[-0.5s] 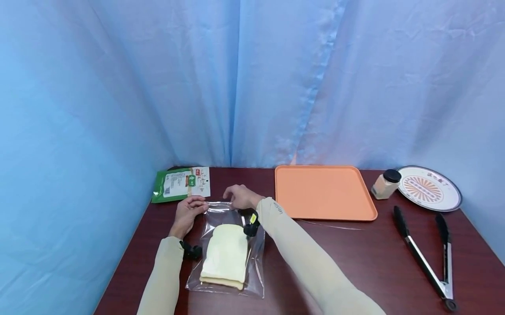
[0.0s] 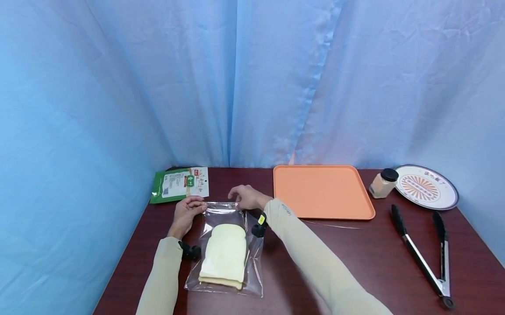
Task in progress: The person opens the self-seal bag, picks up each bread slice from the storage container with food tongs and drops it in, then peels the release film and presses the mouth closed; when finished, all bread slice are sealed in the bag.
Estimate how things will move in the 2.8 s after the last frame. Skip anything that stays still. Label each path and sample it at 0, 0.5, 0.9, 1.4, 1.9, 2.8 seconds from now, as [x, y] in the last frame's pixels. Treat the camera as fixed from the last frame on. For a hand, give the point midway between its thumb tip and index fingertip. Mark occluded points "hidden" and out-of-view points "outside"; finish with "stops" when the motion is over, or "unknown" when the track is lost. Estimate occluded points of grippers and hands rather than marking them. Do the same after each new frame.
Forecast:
right hand: [237, 204] [246, 202] [253, 201] [259, 201] [259, 202] [263, 198]

